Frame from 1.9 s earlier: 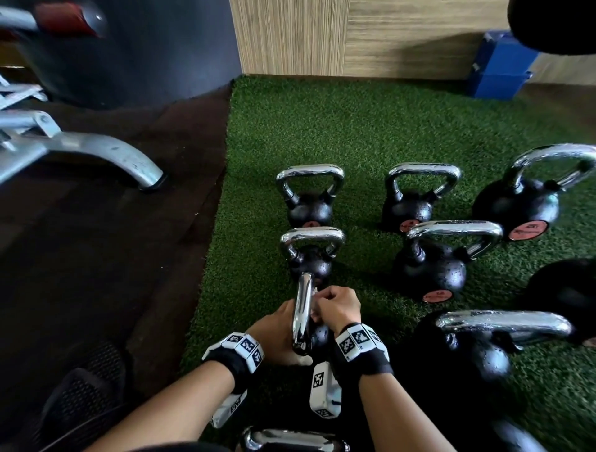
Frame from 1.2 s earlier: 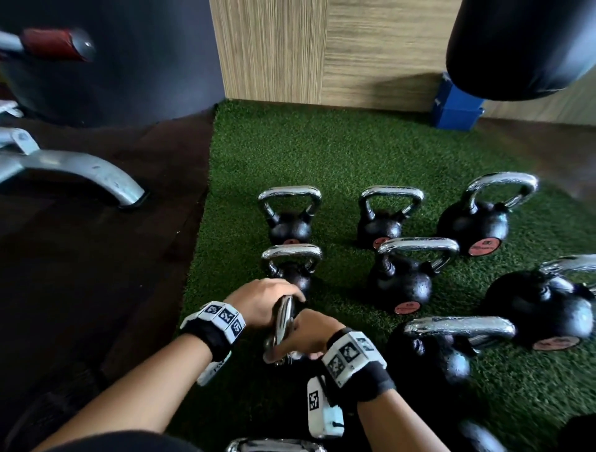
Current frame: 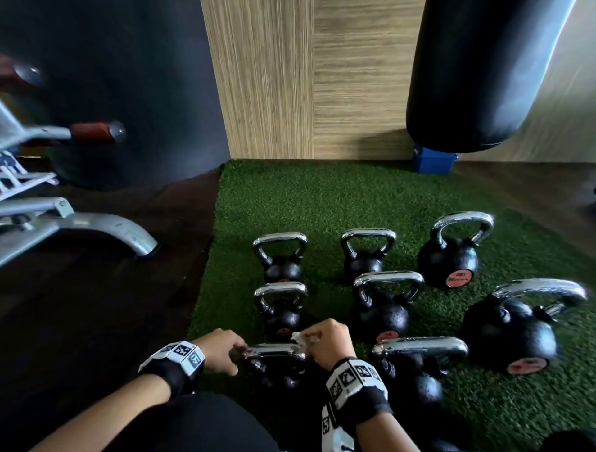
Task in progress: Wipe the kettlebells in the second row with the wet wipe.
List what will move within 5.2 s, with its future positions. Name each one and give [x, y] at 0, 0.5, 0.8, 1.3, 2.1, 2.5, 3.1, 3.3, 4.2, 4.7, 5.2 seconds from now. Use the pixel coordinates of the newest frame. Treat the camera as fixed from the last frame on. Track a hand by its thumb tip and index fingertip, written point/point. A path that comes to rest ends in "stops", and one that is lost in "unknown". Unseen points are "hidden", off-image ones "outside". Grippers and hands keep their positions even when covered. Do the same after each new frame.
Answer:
small black kettlebell with chrome handle: [281, 308] [281, 308] [277, 303] [276, 305] [274, 307] [277, 308] [279, 305] [281, 307] [260, 291] [279, 305] [280, 308]
white wet wipe: [301, 338] [304, 288] [290, 273] [278, 278] [283, 290] [300, 291] [305, 306] [312, 298] [268, 272] [270, 288] [256, 295]
left hand: [235, 370]/[246, 354] [251, 327]/[245, 316] [279, 322]/[277, 312] [281, 312]/[284, 299] [279, 312]/[282, 302] [279, 312]/[283, 302] [278, 311]/[282, 303] [269, 329]/[274, 313] [265, 269]/[265, 256] [269, 283]/[274, 274] [250, 297]/[253, 289]
right hand: [299, 343]/[300, 338] [300, 291]/[303, 296] [295, 268]/[297, 281] [288, 278]/[284, 270] [289, 287]/[281, 282] [307, 288]/[298, 282] [307, 309]/[302, 304] [313, 300]/[308, 294] [286, 285]/[288, 261] [285, 312]/[292, 299] [289, 314]/[298, 307]

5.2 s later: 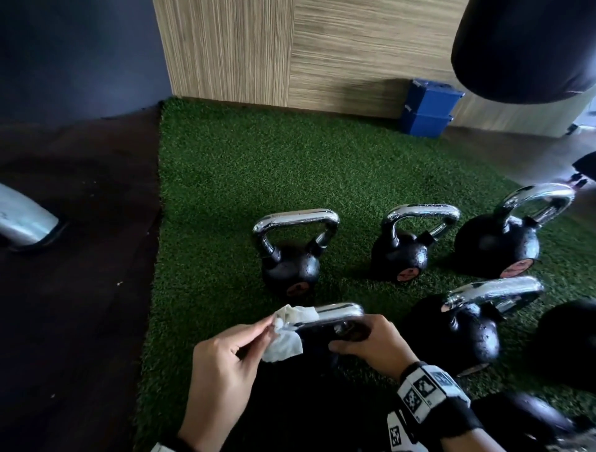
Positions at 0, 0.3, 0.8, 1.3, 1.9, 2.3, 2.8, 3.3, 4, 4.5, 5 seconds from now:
small black kettlebell with chrome handle: [313, 339] [315, 340] [320, 338] [320, 323] [322, 323] [330, 330] [324, 327] [321, 326] [314, 333] [320, 325] [307, 320]
white wet wipe: [286, 334] [279, 338] [287, 343] [312, 299] [316, 284] [324, 307] [319, 358] [313, 367] [292, 284] [340, 288] [320, 295]
left hand: [275, 340]/[278, 322] [273, 347]/[272, 329] [281, 340]/[280, 335] [314, 296]/[310, 289] [313, 285]/[313, 275] [327, 310]/[329, 303] [326, 353]/[322, 347] [314, 365]/[315, 355] [291, 283]/[295, 286] [345, 361]/[302, 290] [320, 353]/[313, 293]
right hand: [330, 350]/[336, 332] [330, 350]/[338, 333] [349, 361]/[358, 349] [343, 349]/[338, 350] [337, 333]/[316, 324] [329, 342]/[322, 330] [331, 337]/[321, 331] [330, 338]/[319, 333] [301, 300]/[296, 271] [335, 292]/[338, 286] [316, 304]/[320, 287]

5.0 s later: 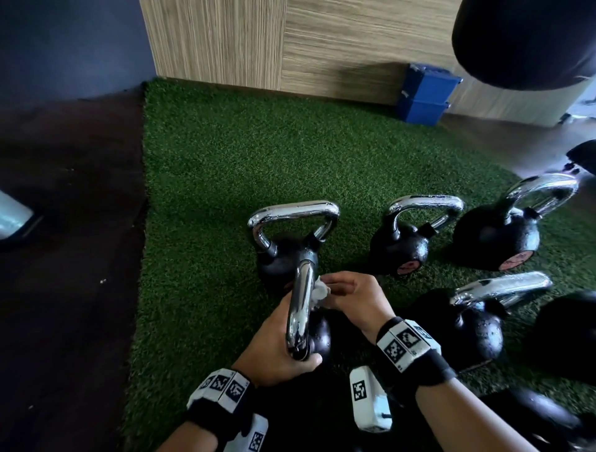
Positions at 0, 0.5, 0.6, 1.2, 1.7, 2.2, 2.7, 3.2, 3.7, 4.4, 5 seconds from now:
small black kettlebell with chrome handle: [306, 319] [296, 318] [296, 317] [298, 322] [294, 318] [290, 316] [295, 319] [303, 326] [313, 330] stops
white wet wipe: [319, 292] [308, 284] [308, 291] [313, 284] [313, 327] [314, 358] [314, 345] [320, 351] [334, 345] [336, 312] [307, 313]
left hand: [320, 353]/[312, 290] [309, 348]/[305, 317] [311, 348]/[306, 317] [313, 354]/[305, 311] [317, 352]/[316, 304] [311, 344]/[305, 324] [314, 357]/[310, 311] [317, 366]/[314, 298] [321, 373]/[325, 305] [319, 377]/[316, 297] [325, 389]/[322, 301]
right hand: [315, 301]/[319, 283] [304, 274]/[305, 267] [304, 274]/[305, 271] [318, 276]/[306, 264] [307, 309]/[299, 302] [314, 338]/[303, 333] [315, 327]/[301, 328] [304, 341]/[302, 349] [309, 333]/[301, 330] [323, 301]/[332, 303] [333, 312]/[330, 311]

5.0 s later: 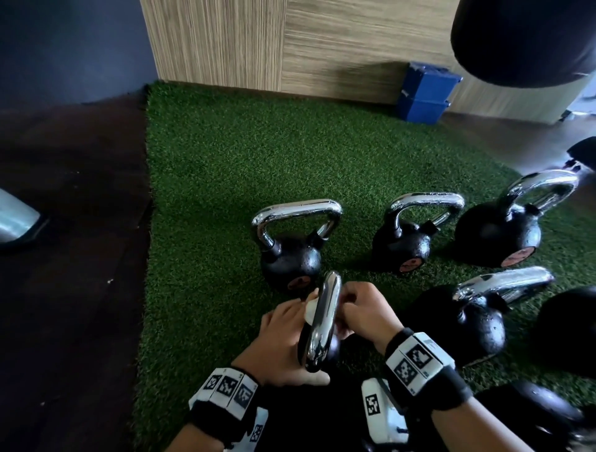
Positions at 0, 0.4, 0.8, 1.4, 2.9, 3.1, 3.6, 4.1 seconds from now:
small black kettlebell with chrome handle: [294, 245] [294, 245] [294, 245] [293, 241] [291, 231] [292, 229] [289, 236] [289, 236]
white wet wipe: [312, 310] [348, 300] [364, 335] [350, 210] [342, 221] [340, 229] [338, 245] [291, 221]
left hand: [330, 384]/[326, 298] [328, 366]/[323, 300] [298, 351]/[306, 314] [282, 275]/[265, 241] [300, 260]/[286, 230] [302, 258]/[289, 232] [277, 267]/[277, 278] [274, 203]/[289, 205]
right hand: [337, 308]/[334, 308] [346, 287]/[319, 269] [372, 322]/[381, 324] [354, 202]/[347, 195] [343, 212]/[339, 205] [340, 219]/[337, 214] [342, 231]/[340, 228] [289, 217]/[300, 182]

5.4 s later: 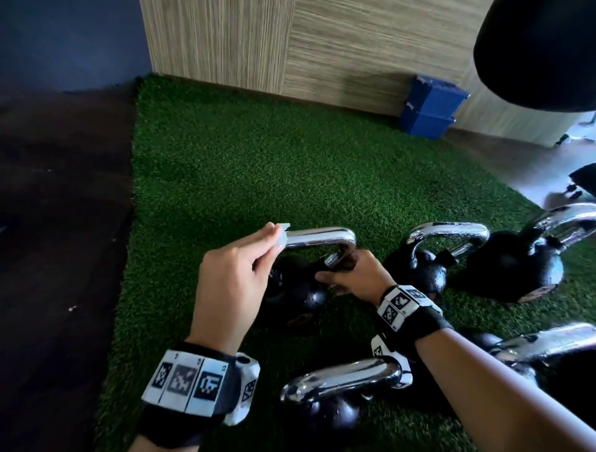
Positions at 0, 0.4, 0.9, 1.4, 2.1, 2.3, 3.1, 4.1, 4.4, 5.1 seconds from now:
white wet wipe: [281, 234] [251, 258] [250, 269] [298, 229] [302, 215] [310, 212] [303, 276] [292, 232] [310, 226] [322, 251]
left hand: [280, 245]/[277, 225] [248, 272]/[240, 252] [260, 274]/[251, 262] [295, 229]/[295, 237] [300, 211]/[299, 205] [307, 216]/[304, 205] [308, 291]/[302, 277] [280, 225]/[285, 216] [296, 215]/[304, 225] [303, 305]/[309, 252]
right hand: [316, 276]/[323, 266] [316, 278]/[324, 268] [321, 285]/[324, 274] [324, 297]/[319, 295] [312, 286]/[307, 282] [311, 285]/[308, 285] [309, 292]/[307, 285] [301, 247]/[296, 209] [307, 235]/[310, 207] [325, 251]/[329, 248]

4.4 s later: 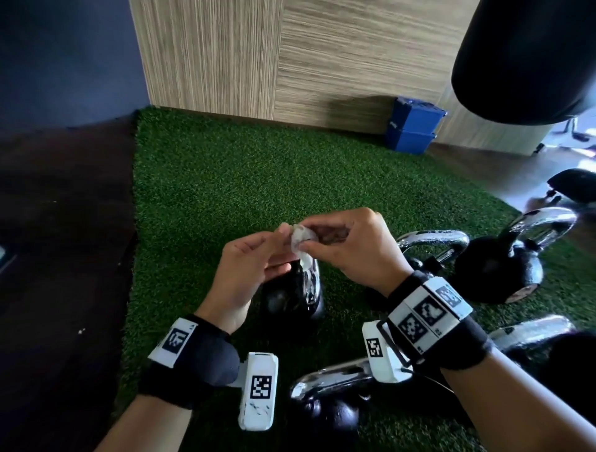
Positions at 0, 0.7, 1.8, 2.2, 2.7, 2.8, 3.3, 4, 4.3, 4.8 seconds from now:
small black kettlebell with chrome handle: [297, 289] [298, 279] [299, 275] [298, 272] [295, 269] [294, 269] [292, 268] [295, 273] stops
white wet wipe: [303, 240] [317, 263] [321, 228] [314, 231] [293, 258] [292, 259] [294, 284] [295, 281] [293, 272] [311, 254]
left hand: [290, 231]/[297, 240] [301, 316]/[304, 265] [305, 318]/[298, 265] [303, 310]/[305, 272] [303, 296]/[310, 265] [304, 295]/[310, 265] [299, 304]/[305, 274] [298, 317]/[290, 293] [300, 319]/[295, 271] [303, 321]/[304, 267]
right hand: [301, 248]/[301, 223] [319, 263]/[323, 260] [319, 234]/[320, 226] [316, 230]/[317, 221] [292, 260]/[301, 250] [292, 262]/[301, 252] [292, 272]/[285, 275] [294, 268]/[283, 263] [296, 265]/[288, 259] [300, 262]/[307, 253]

